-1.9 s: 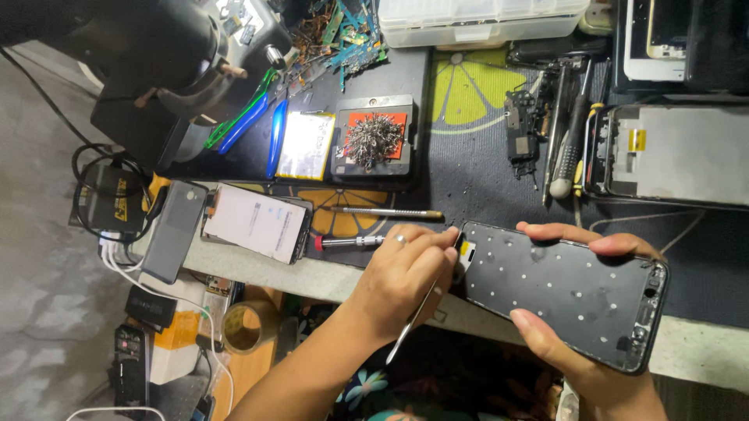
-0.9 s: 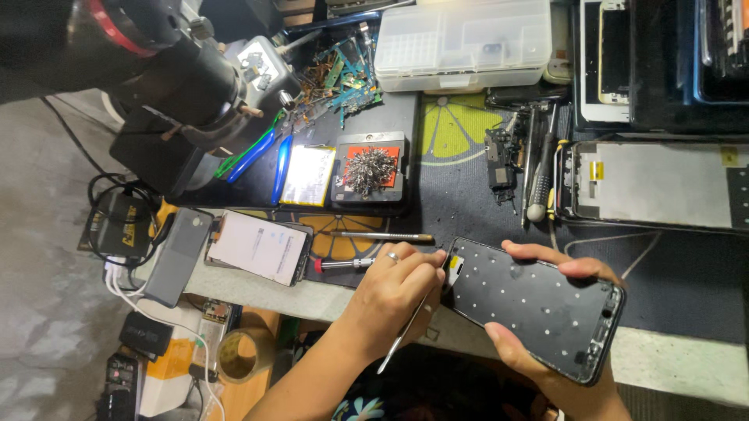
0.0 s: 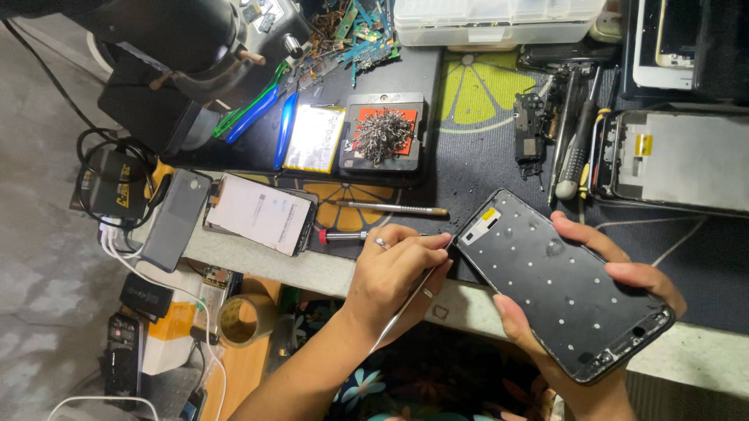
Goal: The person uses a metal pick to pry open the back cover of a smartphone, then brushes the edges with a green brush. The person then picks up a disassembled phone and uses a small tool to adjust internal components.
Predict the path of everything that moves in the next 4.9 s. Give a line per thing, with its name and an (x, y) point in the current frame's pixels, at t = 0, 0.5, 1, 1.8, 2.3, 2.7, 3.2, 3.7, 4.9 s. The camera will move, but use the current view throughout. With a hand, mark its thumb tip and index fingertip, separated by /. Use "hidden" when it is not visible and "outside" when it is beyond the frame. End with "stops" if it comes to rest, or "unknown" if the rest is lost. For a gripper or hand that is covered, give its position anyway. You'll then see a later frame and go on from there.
black phone frame with white dots: (563, 284) (564, 289) (567, 283) (567, 285) (564, 284) (567, 283) (564, 291) (570, 291) (562, 257)
thin metal pick: (410, 297) (422, 304) (423, 299) (431, 293) (421, 305) (405, 291) (408, 298) (426, 290) (399, 308)
left hand: (444, 262)/(442, 257) (451, 258)/(446, 259) (451, 259)/(446, 258) (460, 248)/(457, 249) (451, 261)/(449, 259) (444, 260)/(438, 256) (447, 264)/(441, 257) (460, 254)/(457, 250) (436, 276)/(429, 267)
right hand: (498, 300)/(602, 259) (499, 305)/(572, 238) (503, 299)/(571, 235) (500, 295)/(590, 248) (504, 299)/(608, 261) (506, 300)/(570, 240) (504, 301)/(599, 255) (507, 301)/(604, 262) (527, 285)/(611, 205)

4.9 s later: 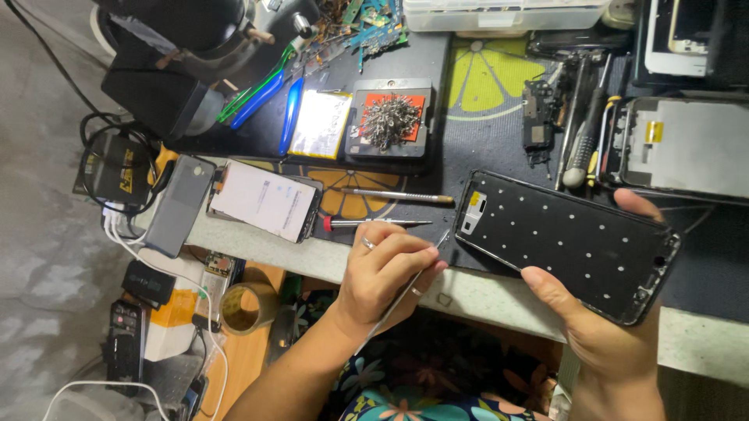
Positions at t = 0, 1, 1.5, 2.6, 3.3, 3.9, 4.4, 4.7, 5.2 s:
black phone frame with white dots: (565, 244) (535, 264) (523, 306) (535, 326) (574, 302) (554, 303) (555, 305) (574, 295) (577, 292)
thin metal pick: (401, 295) (412, 309) (466, 263) (440, 354) (419, 306) (392, 289) (417, 313) (428, 312) (424, 327)
left hand: (439, 263)/(432, 254) (440, 265)/(445, 267) (511, 227)/(508, 218) (480, 321)/(474, 309) (449, 272)/(462, 252) (438, 263)/(423, 259) (448, 276)/(443, 270) (454, 273)/(454, 267) (457, 272)/(449, 278)
right hand: (530, 272)/(616, 192) (550, 267)/(590, 220) (536, 272)/(554, 226) (575, 267)/(578, 200) (497, 319)/(600, 269) (489, 310)/(584, 272) (487, 311)/(580, 277) (508, 306)/(593, 249) (510, 308)/(592, 245)

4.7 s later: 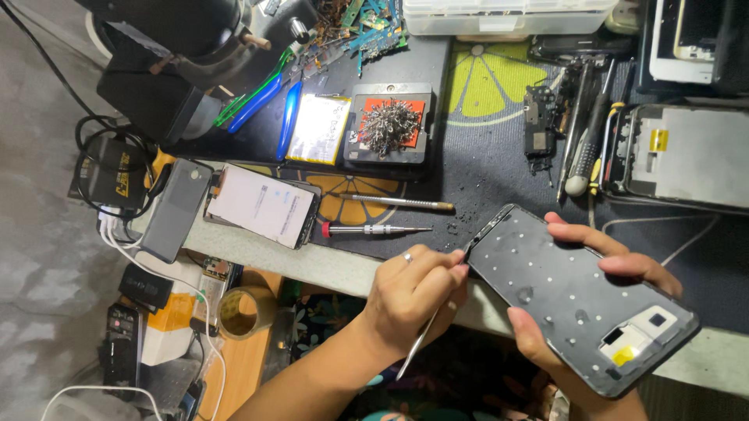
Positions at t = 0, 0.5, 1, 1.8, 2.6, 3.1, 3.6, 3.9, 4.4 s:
thin metal pick: (432, 317) (428, 332) (434, 328) (437, 327) (441, 318) (424, 299) (452, 292) (446, 302) (456, 282)
left hand: (458, 278)/(458, 271) (462, 277)/(454, 283) (462, 286)/(460, 280) (467, 277)/(460, 281) (472, 268)/(467, 272) (462, 263)/(451, 259) (482, 251)/(479, 247) (481, 255)/(480, 245) (490, 244)/(481, 247)
right hand: (513, 311)/(598, 255) (515, 313)/(597, 251) (516, 312)/(599, 253) (522, 321)/(592, 249) stops

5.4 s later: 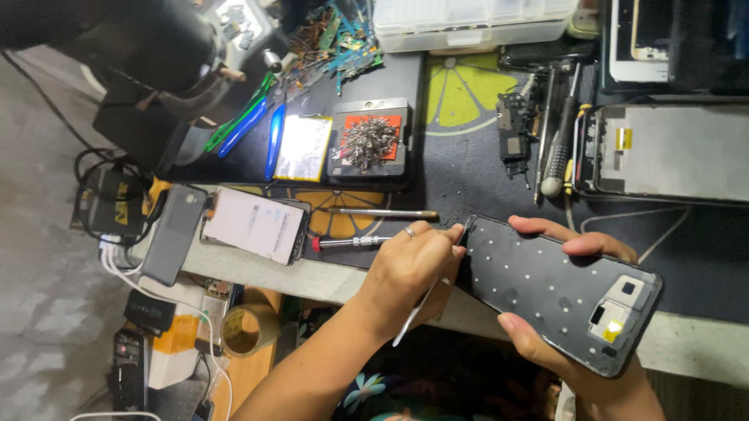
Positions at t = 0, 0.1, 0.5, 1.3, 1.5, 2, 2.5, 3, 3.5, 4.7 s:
black phone frame with white dots: (559, 295) (559, 295) (560, 299) (558, 270) (561, 255) (579, 259) (577, 258) (578, 263) (582, 261) (577, 249)
thin metal pick: (427, 294) (429, 287) (429, 299) (420, 339) (415, 327) (393, 312) (423, 339) (424, 353) (423, 341) (419, 321)
left hand: (457, 253)/(459, 239) (458, 250)/(459, 237) (462, 249)/(464, 238) (447, 292)/(439, 289) (444, 288)/(432, 286) (440, 275)/(422, 272) (458, 302)/(447, 298) (462, 295)/(443, 298) (460, 295)/(443, 297) (456, 281)/(444, 281)
right hand: (502, 320)/(565, 245) (502, 320)/(559, 248) (500, 321)/(555, 249) (543, 288)/(581, 233) (553, 269)/(663, 231) (570, 264)/(677, 219) (569, 266)/(668, 232) (572, 270)/(672, 234) (574, 271)/(672, 235) (567, 268)/(670, 239)

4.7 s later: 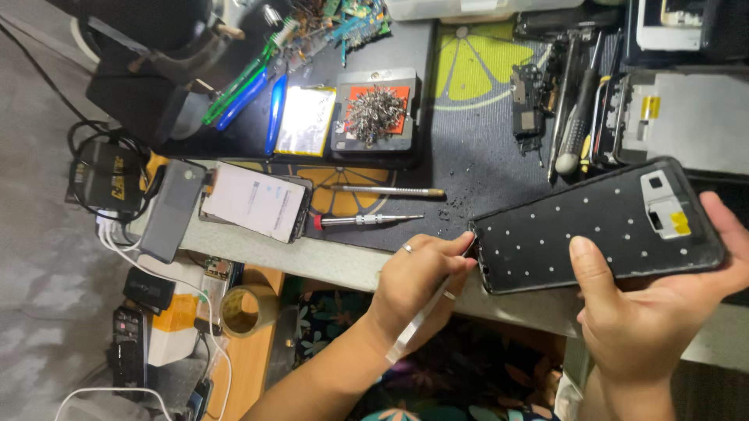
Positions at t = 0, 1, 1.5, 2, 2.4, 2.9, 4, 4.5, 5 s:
black phone frame with white dots: (597, 229) (600, 232) (600, 233) (601, 239) (604, 234) (606, 239) (615, 252) (612, 274) (599, 256)
thin metal pick: (429, 303) (452, 327) (451, 306) (447, 320) (402, 278) (471, 291) (450, 298) (448, 303) (438, 304)
left hand: (469, 262)/(457, 262) (474, 262)/(464, 266) (473, 255)/(463, 257) (478, 259)/(465, 265) (453, 240)/(440, 237) (478, 237)/(481, 221) (486, 263)/(491, 249) (476, 284)/(493, 266) (472, 275)/(483, 260)
right hand: (585, 248)/(702, 217) (584, 250)/(704, 220) (584, 254)/(704, 221) (585, 251)/(709, 218) (592, 250)/(715, 218) (591, 250)/(721, 213) (609, 265)/(748, 228) (651, 262)/(720, 251) (623, 299)/(603, 242)

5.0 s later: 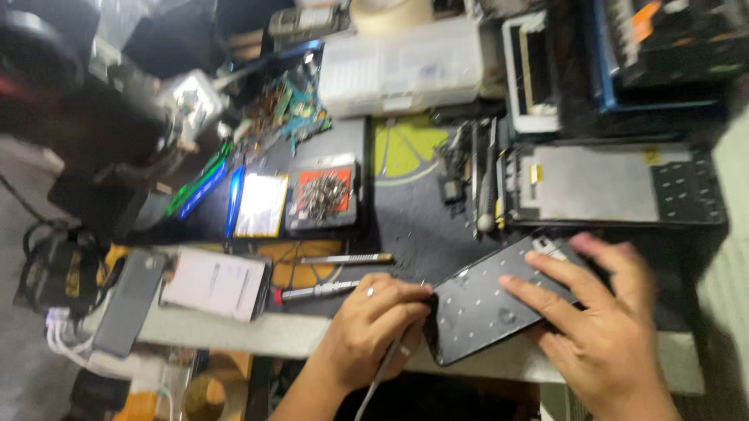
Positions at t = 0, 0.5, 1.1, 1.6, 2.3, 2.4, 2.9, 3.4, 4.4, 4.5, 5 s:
black phone frame with white dots: (515, 298) (496, 297) (478, 292) (476, 295) (477, 299) (477, 297) (471, 302) stops
thin metal pick: (390, 357) (366, 354) (350, 373) (353, 379) (361, 376) (354, 377) (341, 380) (347, 381) (346, 387) stops
left hand: (417, 327)/(422, 312) (393, 329)/(406, 312) (377, 343)/(373, 333) (381, 342)/(374, 336) (390, 334)/(382, 334) (377, 344)/(378, 332) (378, 343)/(367, 340) (376, 341)/(367, 340) (379, 339)/(366, 347) (375, 343)/(362, 355) (376, 347)/(362, 351)
right hand: (543, 333)/(512, 286) (503, 333)/(464, 305) (473, 334)/(451, 302) (458, 358)/(449, 310) (456, 357)/(449, 309) (462, 355)/(451, 308) (458, 359)/(443, 310) (451, 356)/(444, 313) (460, 362)/(449, 315) (464, 363)/(450, 317) (459, 366)/(448, 317)

